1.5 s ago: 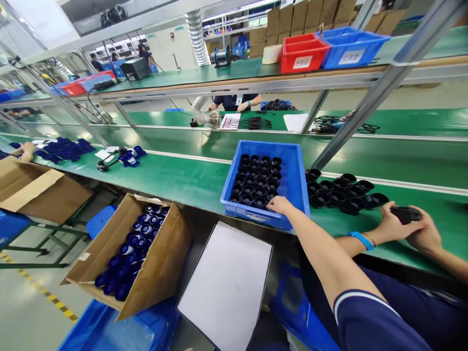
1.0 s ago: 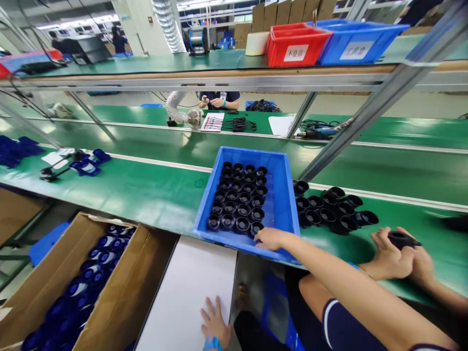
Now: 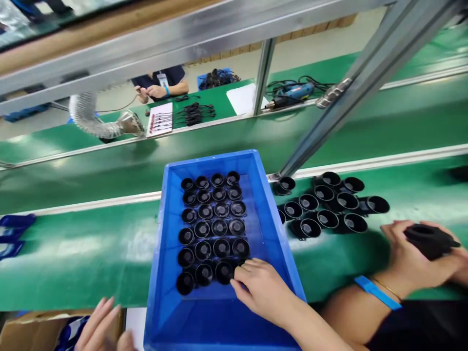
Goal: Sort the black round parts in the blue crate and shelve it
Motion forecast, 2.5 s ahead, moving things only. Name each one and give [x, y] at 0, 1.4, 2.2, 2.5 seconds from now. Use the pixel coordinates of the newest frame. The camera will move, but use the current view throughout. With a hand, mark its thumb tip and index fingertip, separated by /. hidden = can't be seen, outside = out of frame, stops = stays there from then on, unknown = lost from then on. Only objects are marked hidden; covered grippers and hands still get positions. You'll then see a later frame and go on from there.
first bunch of black round parts: [300, 214] [299, 210] [303, 214] [310, 190]
left hand: [152, 302]/[144, 278] [303, 217]/[309, 208] [321, 213]/[318, 217] [308, 186]/[319, 183]
right hand: [238, 281]/[244, 289] [302, 302]/[301, 314] [375, 271]/[342, 260] [314, 294]/[298, 293]

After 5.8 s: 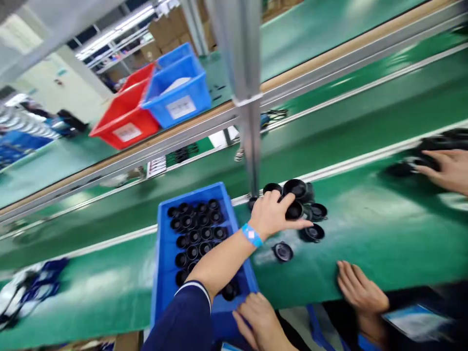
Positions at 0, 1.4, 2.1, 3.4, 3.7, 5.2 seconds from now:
second bunch of black round parts: [292, 200] [205, 207] stops
third bunch of black round parts: hidden hidden [256, 205] [272, 214] [280, 213] hidden
left hand: [309, 226]/[289, 197] [221, 213]/[210, 196] [251, 221]/[260, 205] [262, 209]/[260, 212] [275, 213]/[278, 210] unknown

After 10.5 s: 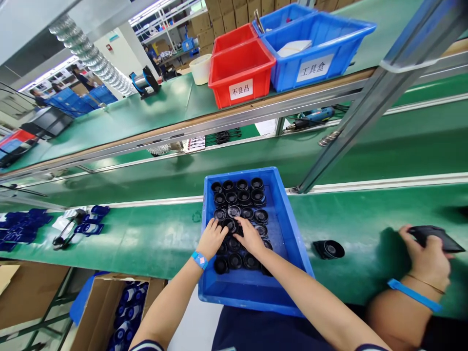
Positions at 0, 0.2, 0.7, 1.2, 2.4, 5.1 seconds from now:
third bunch of black round parts: [226, 226] [225, 225] [224, 223] [234, 214] [234, 215] [230, 215]
left hand: [222, 233]/[227, 227] [220, 238]/[225, 216] [219, 244]/[218, 209] [231, 213]/[232, 207] [241, 216]/[236, 199] [260, 308]/[255, 289]
right hand: [237, 234]/[234, 218] [239, 233]/[234, 218] [240, 227]/[233, 208] [242, 223]/[238, 206] [288, 258]/[280, 252] [286, 265]/[279, 262]

